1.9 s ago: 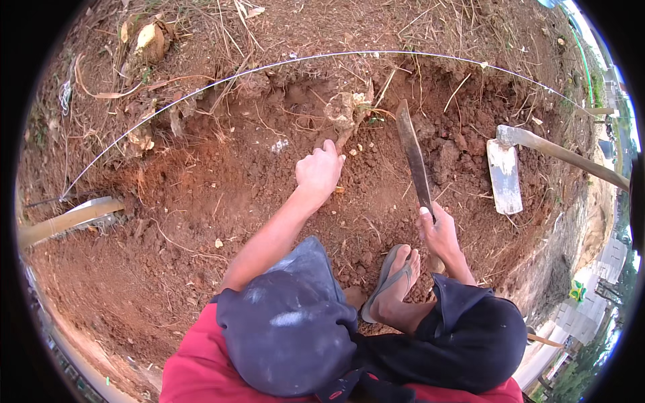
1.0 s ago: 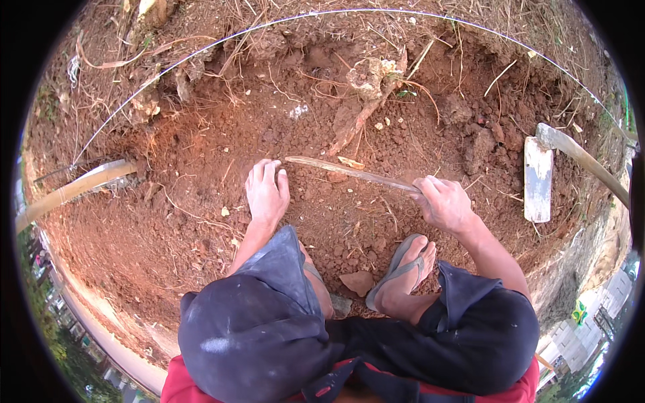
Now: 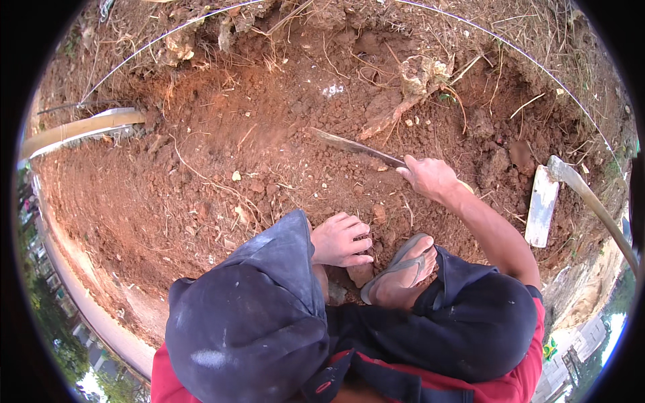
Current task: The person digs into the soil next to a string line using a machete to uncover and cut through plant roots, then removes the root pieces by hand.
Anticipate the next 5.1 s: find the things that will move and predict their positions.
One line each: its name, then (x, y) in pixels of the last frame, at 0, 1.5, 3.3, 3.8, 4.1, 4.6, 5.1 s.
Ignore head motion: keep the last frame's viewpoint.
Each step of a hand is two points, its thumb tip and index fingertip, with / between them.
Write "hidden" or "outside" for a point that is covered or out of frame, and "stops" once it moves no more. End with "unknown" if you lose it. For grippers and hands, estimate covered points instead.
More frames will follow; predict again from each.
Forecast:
machete with dark steel blade: (375, 154) (575, 102) (415, 130) (455, 192) (452, 203) (452, 196) (454, 196)
curved wooden machete handle: (464, 187) (471, 151) hidden (453, 275) (444, 276) stops
thick woody root piece: (395, 114) (395, 114) (395, 114) (404, 104) (415, 101) (407, 109) (407, 109)
left hand: (369, 261)/(366, 245) (370, 253)/(360, 235) (368, 221)/(362, 208) (386, 142)/(380, 115) (380, 134)/(374, 115) (384, 112)/(371, 74) (391, 110)/(372, 71)
right hand: (400, 171)/(415, 167) (533, 117)/(511, 112) (441, 152)/(452, 151) (453, 223)/(458, 228) (448, 226)/(450, 231) stops

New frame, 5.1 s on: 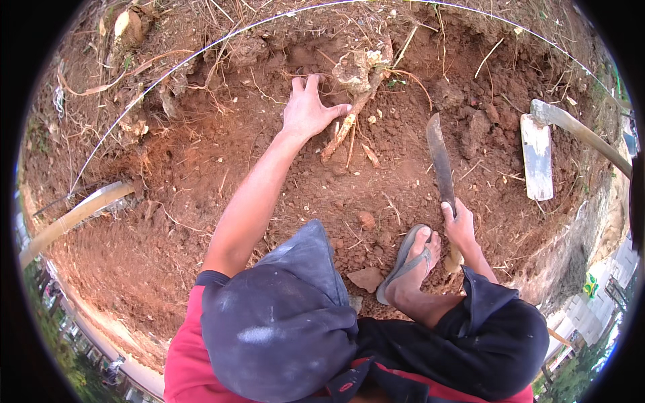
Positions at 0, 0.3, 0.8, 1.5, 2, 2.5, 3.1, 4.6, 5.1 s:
machete with dark steel blade: (442, 173) (442, 172) (444, 174) (437, 174) (413, 137) (410, 131) (395, 140) (432, 157) (434, 136)
curved wooden machete handle: (453, 259) (453, 259) (455, 257) (458, 254) (503, 191) (502, 191) hidden (457, 257) (434, 249)
thick woody root piece: (355, 109) (355, 109) (355, 109) (355, 109) (355, 109) (355, 109) (355, 109) (355, 109) (366, 92)
left hand: (348, 111)/(318, 79) (348, 106)/(315, 77) (332, 100)/(317, 78) (350, 101)/(305, 68) (347, 102)/(307, 68) (345, 116)/(305, 73) (347, 111)/(310, 69) (277, 126)/(266, 106) (362, 110)/(345, 110)
right hand: (444, 203)/(448, 205) (443, 203)/(447, 204) (444, 204)/(447, 205) (443, 202)/(448, 203) (447, 160)/(452, 155) (443, 155)/(451, 153) (422, 167)/(431, 162) (443, 199)/(449, 200) (433, 171)/(432, 175)

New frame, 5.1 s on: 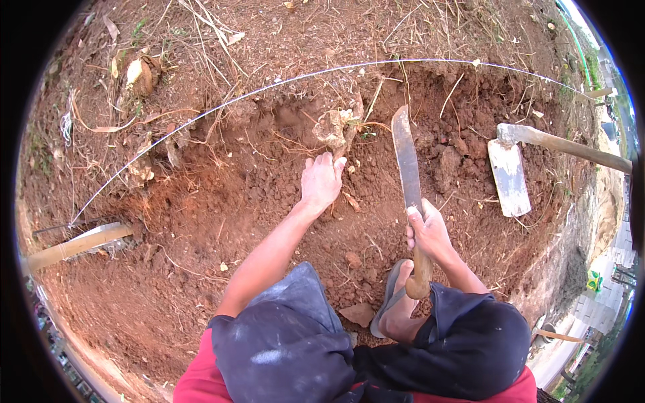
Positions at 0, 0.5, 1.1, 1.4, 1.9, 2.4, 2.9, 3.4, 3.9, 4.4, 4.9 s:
machete with dark steel blade: (408, 176) (413, 180) (401, 115) (439, 46) (471, 68) (479, 58) (467, 52) (434, 52) (416, 60) (382, 113) (472, 128)
curved wooden machete handle: (419, 276) (422, 278) (424, 207) (397, 128) (396, 114) (404, 110) (413, 128) (409, 137) (419, 146) (427, 187) (474, 236)
left hand: (344, 160)/(329, 162) (341, 162)/(326, 163) (343, 161)/(327, 159) (342, 164)/(327, 162) (338, 167)/(316, 161) (338, 169)/(307, 154) (339, 168)/(312, 157) (339, 167)/(310, 158) (339, 168)/(309, 158) (343, 165)/(316, 159) (349, 162)/(329, 154)
right hand: (410, 207)/(410, 211) (413, 211)/(412, 216) (406, 149)/(410, 153) (419, 79)/(409, 83) (438, 80)/(425, 83) (452, 71)/(441, 77) (442, 84)/(434, 89) (428, 83)/(417, 92) (418, 97)/(413, 107) (400, 141)/(400, 145) (477, 156)/(472, 166)

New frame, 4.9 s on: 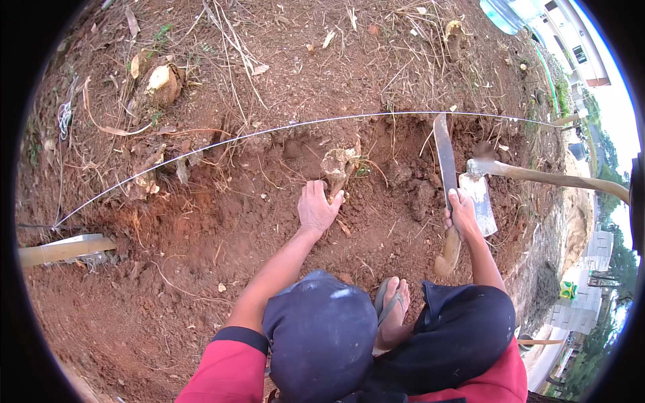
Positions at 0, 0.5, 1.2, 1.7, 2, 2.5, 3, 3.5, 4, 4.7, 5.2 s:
machete with dark steel blade: (446, 164) (408, 124) (364, 109) (374, 82) (345, 122) (348, 123) (343, 119) (348, 124) (343, 123) (369, 84) (366, 98)
curved wooden machete handle: (450, 253) (436, 211) (402, 170) (404, 160) (407, 176) (407, 180) (400, 177) (402, 181) (399, 179) (410, 158) (409, 169)
left hand: (340, 193)/(323, 186) (336, 203)/(323, 197) (226, 240)/(199, 241) (305, 252)/(287, 248) (312, 256)/(292, 253) (312, 253)/(292, 250) (311, 250)/(291, 248) (311, 252)/(291, 251) stops
right hand: (450, 187)/(446, 196) (419, 153)/(419, 161) (381, 134)/(382, 137) (389, 117)/(385, 118) (375, 130)/(377, 129) (375, 135)/(376, 133) (368, 140)/(372, 135) (374, 137)/(374, 131) (364, 141)/(369, 136) (387, 115)/(388, 113) (384, 126)/(385, 124)

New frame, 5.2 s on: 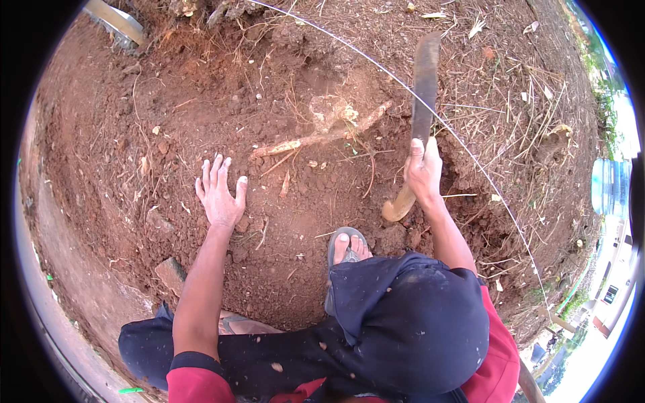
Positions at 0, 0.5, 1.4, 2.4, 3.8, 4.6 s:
machete with dark steel blade: (423, 101) (407, 98) (384, 111) (390, 108) (395, 115) (552, 118)
curved wooden machete handle: (399, 205) (405, 205) (387, 211) (394, 217) (343, 194) (343, 194)
left hand: (243, 179)/(226, 159) (241, 175)/(224, 155) (241, 181)/(225, 161) (244, 177)/(228, 157) (241, 154)/(228, 143) (227, 162)/(219, 151)
right hand: (414, 140)/(418, 142) (402, 142)/(410, 142) (400, 144)/(408, 145) (387, 149)/(397, 147) (400, 155)/(406, 158) (505, 126)/(488, 125)

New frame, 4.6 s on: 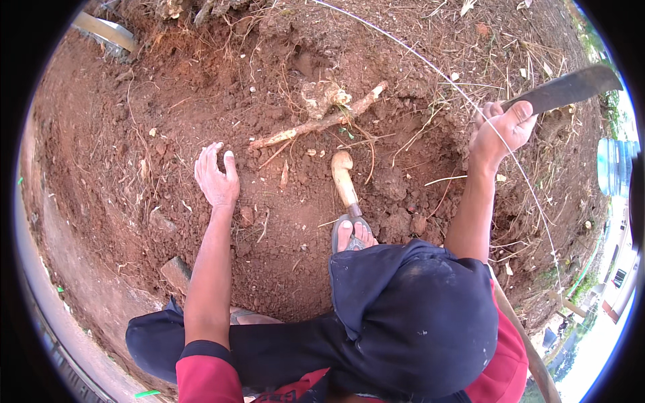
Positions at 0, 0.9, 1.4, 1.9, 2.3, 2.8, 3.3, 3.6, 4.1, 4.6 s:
machete with dark steel blade: (559, 93) (450, 52) (420, 72) (404, 77) (389, 98) (386, 108) (384, 101) (504, 87) (429, 122) (426, 148)
thick woody root piece: (321, 124) (321, 124) (321, 124) (321, 124) (321, 124) (321, 124) (321, 124) (321, 124) (320, 132) (294, 150)
left hand: (227, 154)/(219, 144) (228, 154)/(219, 143) (228, 150)/(220, 140) (225, 152)/(216, 140) (232, 151)/(221, 140) (228, 150)/(217, 139) (226, 149)/(215, 138) (224, 150)/(210, 140) (346, 144)/(323, 117) (283, 144)/(274, 158)
right hand: (511, 101)/(494, 102) (445, 108)/(444, 111) (432, 123)/(434, 128) (421, 123)/(426, 128) (397, 139)/(404, 139) (393, 140)/(402, 138) (407, 143)/(410, 140) (469, 124)/(465, 125) (424, 163)/(419, 170) (419, 188)/(413, 193)

